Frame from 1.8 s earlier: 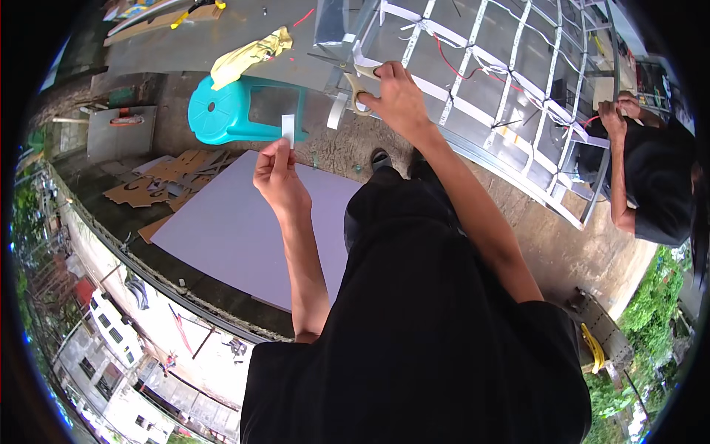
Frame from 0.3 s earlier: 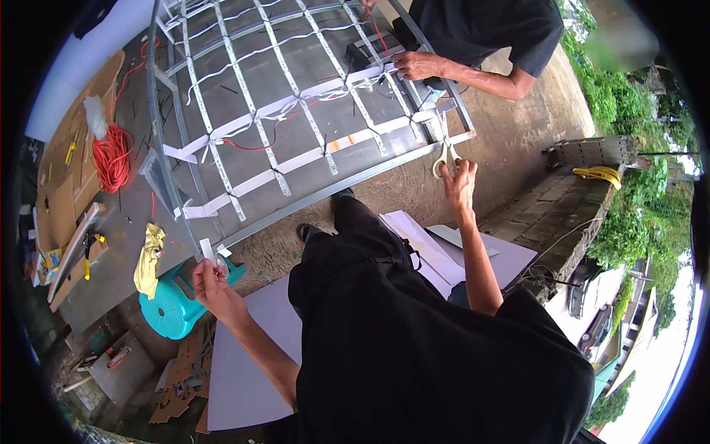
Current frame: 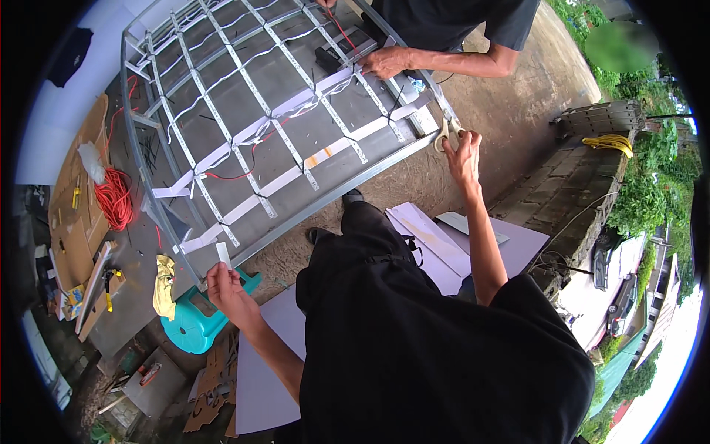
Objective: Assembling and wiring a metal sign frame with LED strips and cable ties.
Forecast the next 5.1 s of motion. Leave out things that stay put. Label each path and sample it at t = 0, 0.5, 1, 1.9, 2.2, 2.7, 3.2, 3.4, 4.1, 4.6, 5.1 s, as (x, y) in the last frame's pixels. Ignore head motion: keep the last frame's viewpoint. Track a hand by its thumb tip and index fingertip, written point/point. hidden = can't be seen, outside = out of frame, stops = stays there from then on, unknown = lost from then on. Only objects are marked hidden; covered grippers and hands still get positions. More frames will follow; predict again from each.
short strip of white tape: (223, 255) (296, 194) (318, 151) (312, 122) (312, 123) (313, 122) hidden hidden hidden hidden hidden
left hand: (220, 266)/(220, 263) (286, 202)/(288, 202) (313, 159)/(314, 162) (313, 123)/(314, 127) (313, 125)/(312, 130) (313, 124)/(312, 128) (311, 125)/(314, 128) (309, 122)/(313, 125) (305, 124)/(306, 128) (305, 122)/(305, 127) (309, 119)/(310, 122)
right hand: (445, 142)/(462, 133) (442, 141)/(461, 131) (400, 143)/(403, 135) (317, 111)/(319, 119) (317, 112)/(319, 120) (319, 116)/(318, 122) (320, 113)/(318, 120) (317, 112)/(315, 121) (316, 122)/(309, 116) (314, 122)/(311, 123) (315, 122)/(310, 127)

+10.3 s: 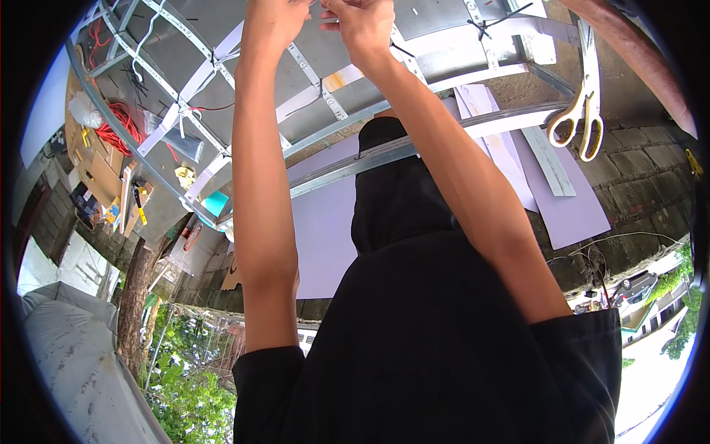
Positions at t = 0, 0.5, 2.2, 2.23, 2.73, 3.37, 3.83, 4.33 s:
right hand: outside/(320, 5) outside/(323, 2) (334, 4)/(326, 7) (334, 4)/(326, 7) outside/(331, 5) outside/(327, 3) outside outside

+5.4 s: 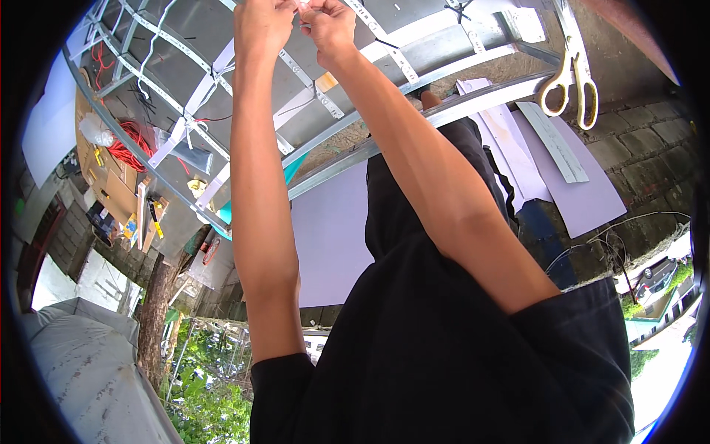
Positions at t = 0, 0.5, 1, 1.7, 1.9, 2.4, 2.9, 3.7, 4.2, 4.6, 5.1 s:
left hand: outside/(293, 6) (294, 1)/(293, 6) (293, 2)/(292, 8) (296, 1)/(292, 3) (296, 10)/(295, 11) (301, 15)/(305, 14) (301, 17)/(305, 6) (304, 13)/(306, 4) (308, 11)/(308, 4) (318, 6)/(317, 3) (316, 7)/(315, 9)
right hand: (297, 6)/(297, 6) (304, 2)/(302, 2) (300, 4)/(298, 6) (309, 3)/(305, 4) (307, 4)/(303, 6) outside/(309, 6) (317, 3)/(319, 10) (322, 5)/outside (327, 8)/outside (329, 8)/outside (325, 8)/outside

